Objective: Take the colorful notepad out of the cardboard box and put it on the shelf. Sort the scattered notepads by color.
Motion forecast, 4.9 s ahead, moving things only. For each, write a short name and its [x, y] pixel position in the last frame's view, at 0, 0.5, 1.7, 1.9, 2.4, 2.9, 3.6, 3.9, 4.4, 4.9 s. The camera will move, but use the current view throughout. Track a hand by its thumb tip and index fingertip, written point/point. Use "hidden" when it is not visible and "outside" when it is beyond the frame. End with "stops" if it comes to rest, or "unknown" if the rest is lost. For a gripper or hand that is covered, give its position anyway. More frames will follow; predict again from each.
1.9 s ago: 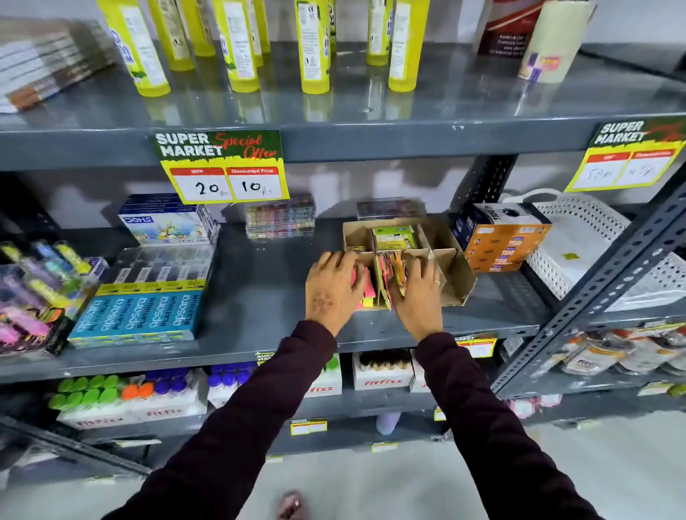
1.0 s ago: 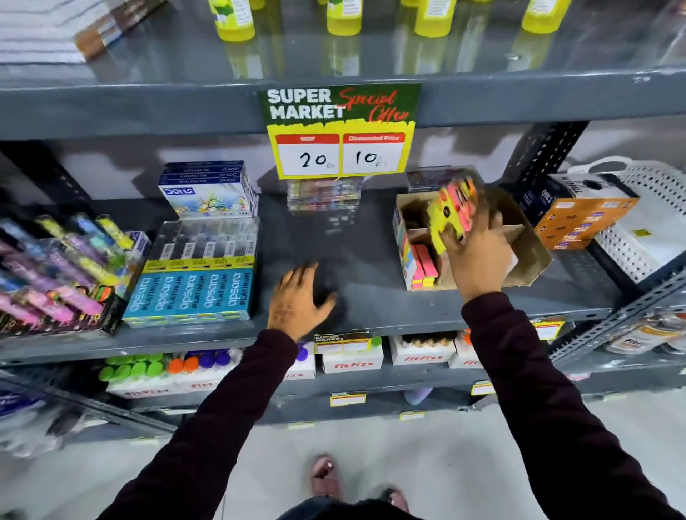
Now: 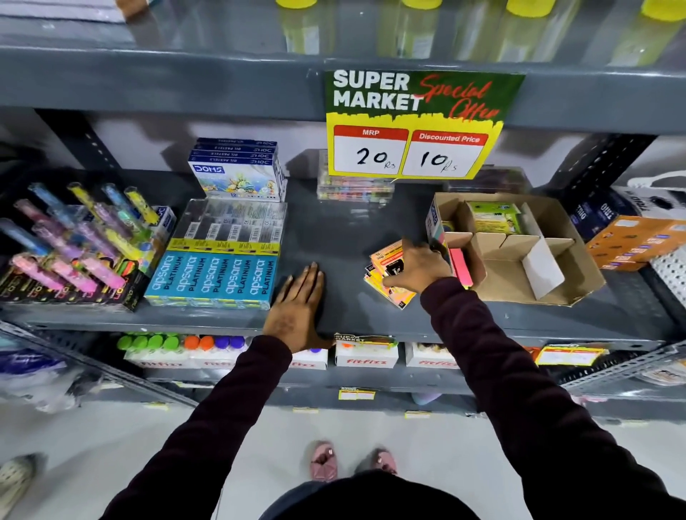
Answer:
orange notepad: [388, 258] [390, 252] [326, 227] stops
yellow notepad: hidden hidden [388, 276] [400, 266] [385, 216] [380, 229] [388, 222] stops
right hand: [385, 284]/[407, 242] [385, 266]/[401, 232] [366, 241]/[368, 227] [401, 265]/[412, 250] [393, 216]/[397, 205] [374, 251]/[381, 222] [395, 272]/[395, 242] [398, 273]/[393, 249] [400, 280]/[384, 246] [392, 252]/[385, 239]

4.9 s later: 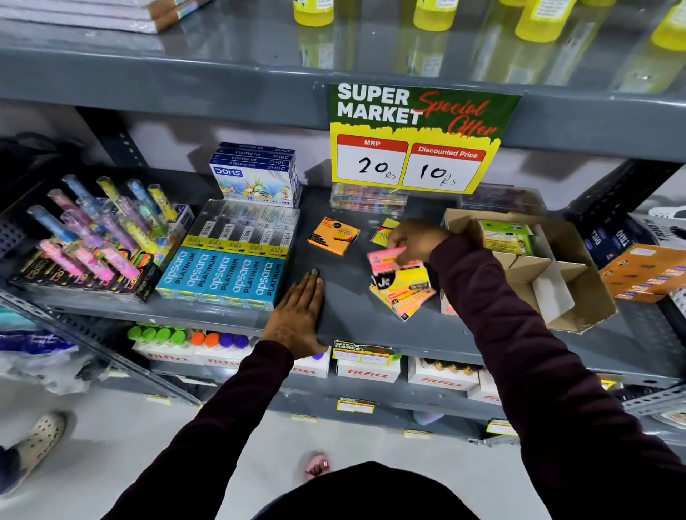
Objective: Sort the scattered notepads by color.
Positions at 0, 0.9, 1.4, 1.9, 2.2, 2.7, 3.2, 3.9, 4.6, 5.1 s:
pink notepad: [397, 270] [351, 259] stops
orange notepad: [406, 302] [406, 302] [404, 289] [384, 299] [345, 207] [325, 226] [323, 230] [320, 230] [328, 231] [328, 231]
pink notepad: hidden hidden hidden [412, 271] [412, 271] [412, 271] [412, 271] [412, 271] [402, 293] [402, 274]
right hand: [398, 264]/[393, 251] [411, 291]/[394, 263] [408, 293]/[400, 262] [389, 274]/[389, 267] [363, 211]/[356, 202] [338, 240]/[332, 239] [326, 253]/[346, 220] [321, 254]/[344, 217] [404, 298]/[393, 265] [405, 261]/[402, 249]

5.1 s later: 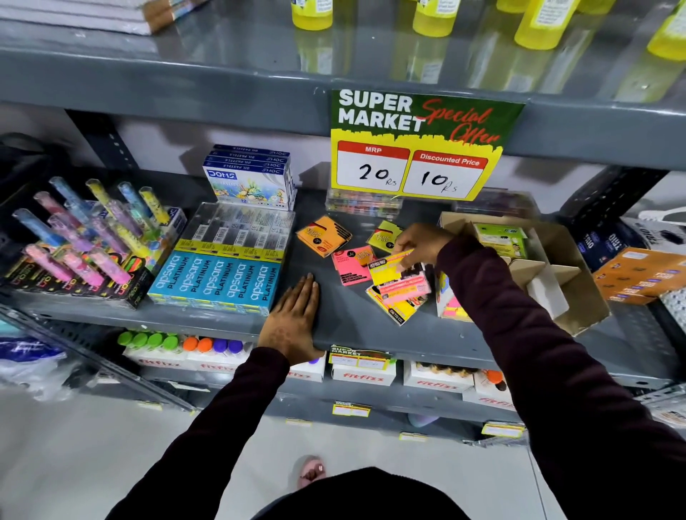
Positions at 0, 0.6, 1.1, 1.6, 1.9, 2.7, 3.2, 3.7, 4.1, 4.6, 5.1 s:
pink notepad: [399, 278] [388, 237] [386, 236] [351, 254] [352, 261] [358, 264] [358, 264] [358, 264] [358, 264] [358, 264] [356, 273]
yellow notepad: [398, 306] [398, 306] [398, 306] [398, 306] [398, 306] [399, 284] [396, 213] [392, 225] [389, 234] [383, 238] [395, 236]
right hand: [402, 265]/[398, 252] [406, 246]/[394, 238] [387, 255]/[403, 226] [350, 269]/[370, 243] [361, 278]/[363, 246] [386, 293]/[405, 275] [391, 224]/[394, 214] [399, 222]/[396, 215] [386, 251]/[394, 216] [369, 258]/[370, 221] [354, 296]/[364, 264]

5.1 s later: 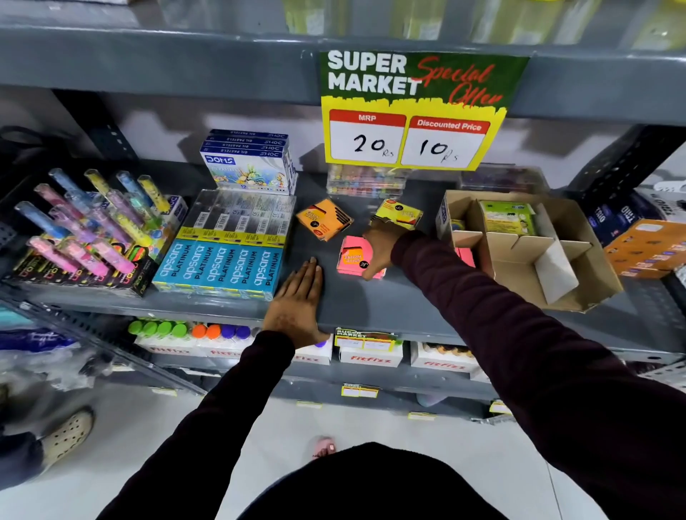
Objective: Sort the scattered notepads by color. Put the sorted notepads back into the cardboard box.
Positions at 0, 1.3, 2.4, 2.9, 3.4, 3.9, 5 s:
pink notepad: [359, 256] [505, 279] [504, 285] stops
yellow notepad: [399, 213] [399, 213] [392, 210] [388, 243] [517, 243] [509, 265] [514, 270]
right hand: [358, 279]/[368, 247] [492, 298]/[511, 283] [364, 220]/[403, 210] [370, 264]/[401, 235] [487, 257]/[550, 248] [499, 278]/[518, 263] [321, 239]/[336, 216]

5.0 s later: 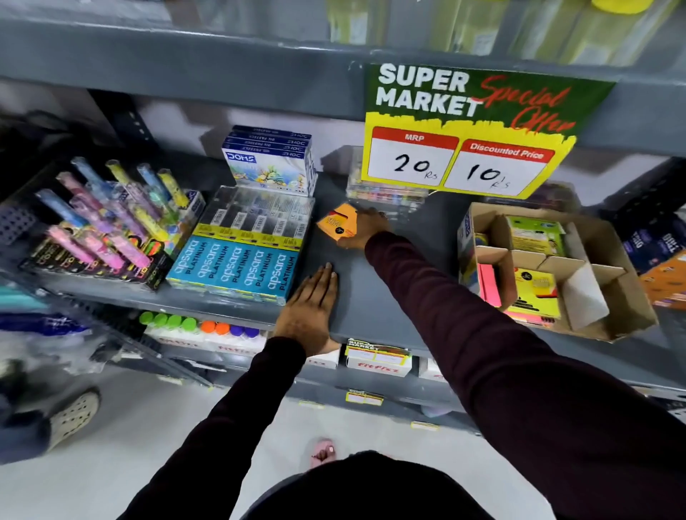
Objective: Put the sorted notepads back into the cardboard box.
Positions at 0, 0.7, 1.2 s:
orange notepad: [340, 222] [457, 234] [538, 275]
right hand: [337, 244]/[353, 220] [451, 259]/[486, 262] [518, 281]/[551, 295]

